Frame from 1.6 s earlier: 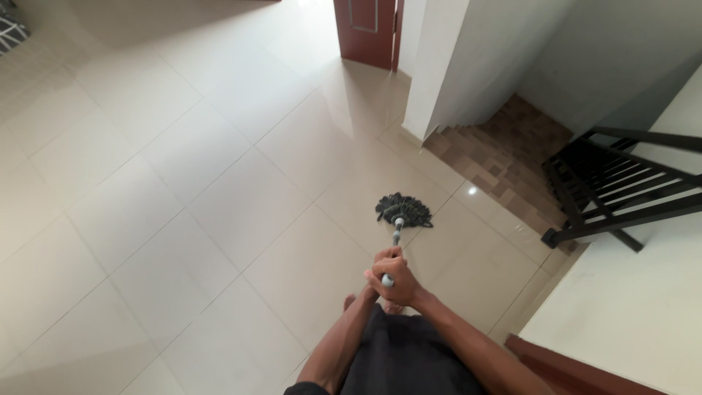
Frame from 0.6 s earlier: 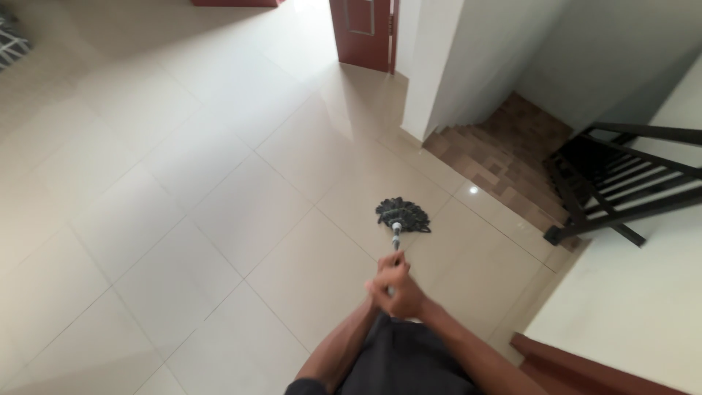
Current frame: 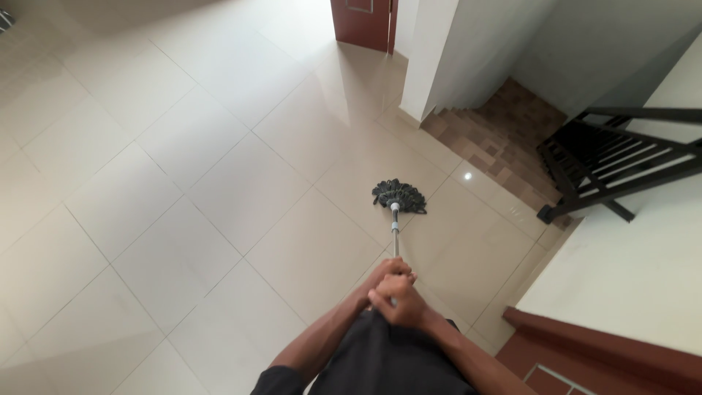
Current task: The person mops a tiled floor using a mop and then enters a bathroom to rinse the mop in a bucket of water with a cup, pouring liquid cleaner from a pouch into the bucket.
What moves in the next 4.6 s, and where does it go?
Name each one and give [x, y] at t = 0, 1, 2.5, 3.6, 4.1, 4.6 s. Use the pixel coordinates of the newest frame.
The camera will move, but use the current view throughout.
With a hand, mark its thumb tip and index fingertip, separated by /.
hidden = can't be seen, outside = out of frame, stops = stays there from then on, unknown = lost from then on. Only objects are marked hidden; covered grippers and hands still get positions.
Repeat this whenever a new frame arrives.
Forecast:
string mop with metal pole and grey grip: [395, 225] [388, 234] [403, 253] [411, 258] [402, 245] [393, 239]
left hand: [407, 279]/[401, 275] [402, 291]/[394, 291] [438, 296]/[436, 293] [431, 310]/[433, 313] [424, 299]/[424, 297] [413, 293]/[411, 288]
right hand: [371, 294]/[389, 304] [367, 309]/[378, 318] [427, 302]/[431, 300] [427, 334]/[426, 330] [421, 320]/[418, 311] [408, 311]/[406, 304]

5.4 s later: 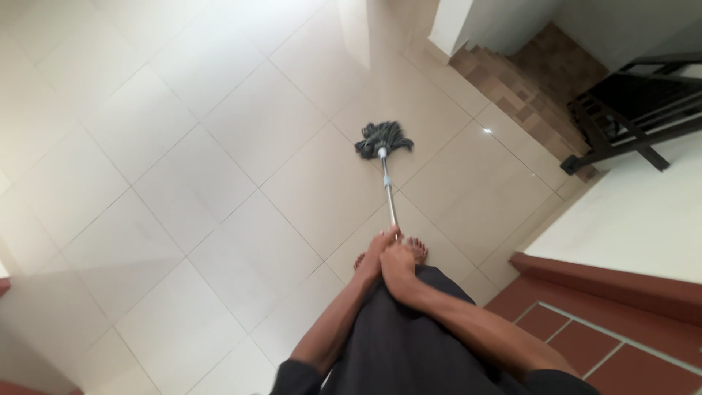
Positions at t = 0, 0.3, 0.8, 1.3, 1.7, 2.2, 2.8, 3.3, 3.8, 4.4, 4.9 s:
string mop with metal pole and grey grip: [387, 180] [376, 193] [373, 213] [387, 220] [397, 195] [409, 212] [425, 245] [428, 276] [432, 290] [436, 302] [452, 306]
left hand: [395, 233]/[396, 232] [383, 250]/[383, 242] [379, 266]/[377, 262] [385, 276]/[384, 272] [383, 246]/[385, 241] [399, 271]/[402, 267] [416, 305]/[420, 293] [407, 331]/[414, 319] [405, 338]/[410, 330] [378, 340]/[396, 332] [376, 343]/[388, 334]
right hand: [392, 256]/[394, 254] [373, 258]/[374, 253] [369, 284]/[369, 284] [371, 292]/[374, 287] [376, 265]/[378, 262] [386, 274]/[386, 272] [402, 317]/[410, 304] [391, 334]/[400, 324] [383, 350]/[389, 343] [372, 345]/[388, 342] [383, 352]/[404, 357]

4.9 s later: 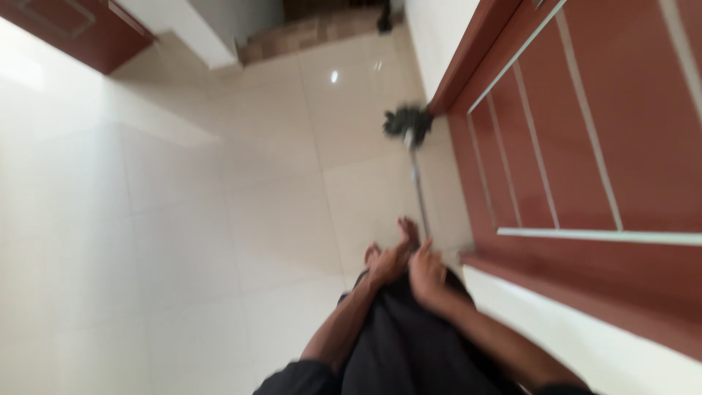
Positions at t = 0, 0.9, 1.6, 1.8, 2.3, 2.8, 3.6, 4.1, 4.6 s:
string mop with metal pole and grey grip: [415, 173] [441, 199] [461, 242] [463, 237] [449, 261] [446, 299] [419, 272] [400, 300] [369, 286]
left hand: [409, 255]/[408, 241] [429, 281]/[433, 274] [448, 324]/[452, 317] [455, 328]/[459, 321] [461, 337]/[469, 319] [475, 362]/[484, 349] [447, 334]/[444, 327] [438, 358]/[433, 352] [404, 347]/[399, 332]
right hand: [421, 254]/[433, 238] [443, 271]/[449, 264] [470, 309]/[472, 304] [481, 313]/[484, 303] [461, 327]/[463, 327] [485, 375]/[485, 367] [442, 347]/[443, 349] [434, 375]/[436, 369] [406, 366]/[407, 359]

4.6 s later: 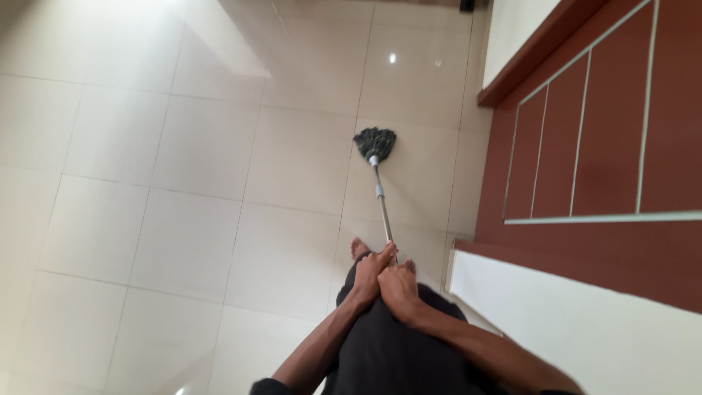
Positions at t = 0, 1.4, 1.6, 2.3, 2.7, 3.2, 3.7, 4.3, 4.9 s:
string mop with metal pole and grey grip: [380, 191] [322, 178] [309, 156] [310, 163] [328, 186] [316, 188] [297, 236] outside outside
left hand: [392, 255]/[392, 242] [351, 219]/[350, 217] [342, 194]/[346, 192] [347, 189]/[354, 186] [377, 203]/[370, 199] [370, 205]/[366, 203] [313, 275]/[311, 275] outside outside
right hand: [388, 273]/[390, 269] [355, 245]/[356, 243] [351, 218]/[351, 214] [356, 210]/[362, 211] [381, 217]/[382, 217] [381, 218]/[375, 210] [308, 331]/[315, 314] outside outside

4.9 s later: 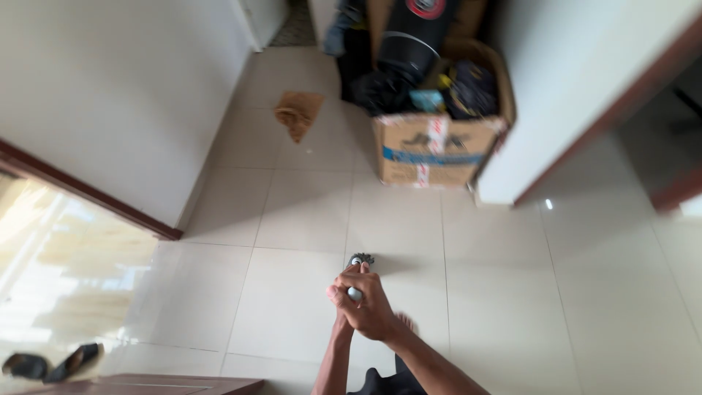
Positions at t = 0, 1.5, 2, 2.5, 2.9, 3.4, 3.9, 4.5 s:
string mop with metal pole and grey grip: [358, 274] outside outside outside outside outside outside outside
left hand: [364, 269]/[365, 282] outside outside outside outside outside outside outside
right hand: [331, 289]/[347, 301] outside outside outside outside outside outside outside

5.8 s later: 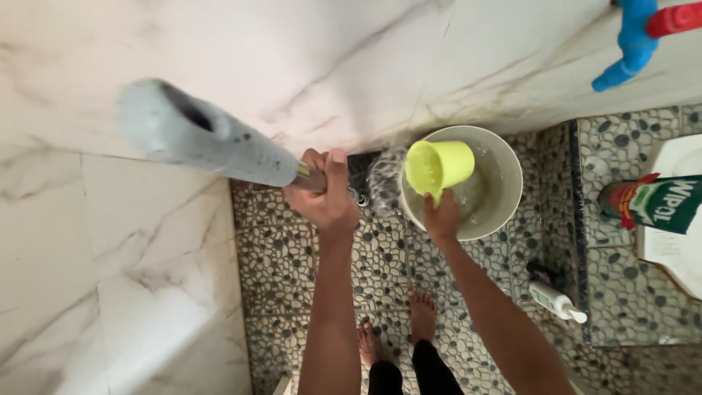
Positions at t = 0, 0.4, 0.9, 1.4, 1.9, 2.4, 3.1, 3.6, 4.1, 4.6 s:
string mop with metal pole and grey grip: [307, 178] [290, 186] [279, 195] [280, 190] [258, 201] [258, 198] [269, 210] [265, 219] [317, 211] [534, 259]
yellow-green plastic dipper cup: [439, 166] [439, 147] [446, 190] [426, 174] [451, 166] [430, 186] [418, 176] [455, 187] [470, 203] [552, 214]
left hand: [337, 155]/[330, 186] [322, 161]/[313, 196] [311, 166]/[306, 200] [312, 166]/[307, 199] [295, 173]/[296, 201] [293, 172]/[295, 202] [300, 184]/[301, 214] [293, 191]/[299, 218] [346, 184]/[339, 214] [551, 245]/[530, 253]
right hand: [426, 194]/[440, 191] [426, 187]/[443, 172] [442, 209]/[456, 212] [417, 206]/[426, 205] [443, 208]/[458, 193] [436, 206]/[440, 213] [420, 210]/[427, 200] [444, 211]/[456, 201] [457, 217]/[463, 214] [597, 246]/[597, 248]

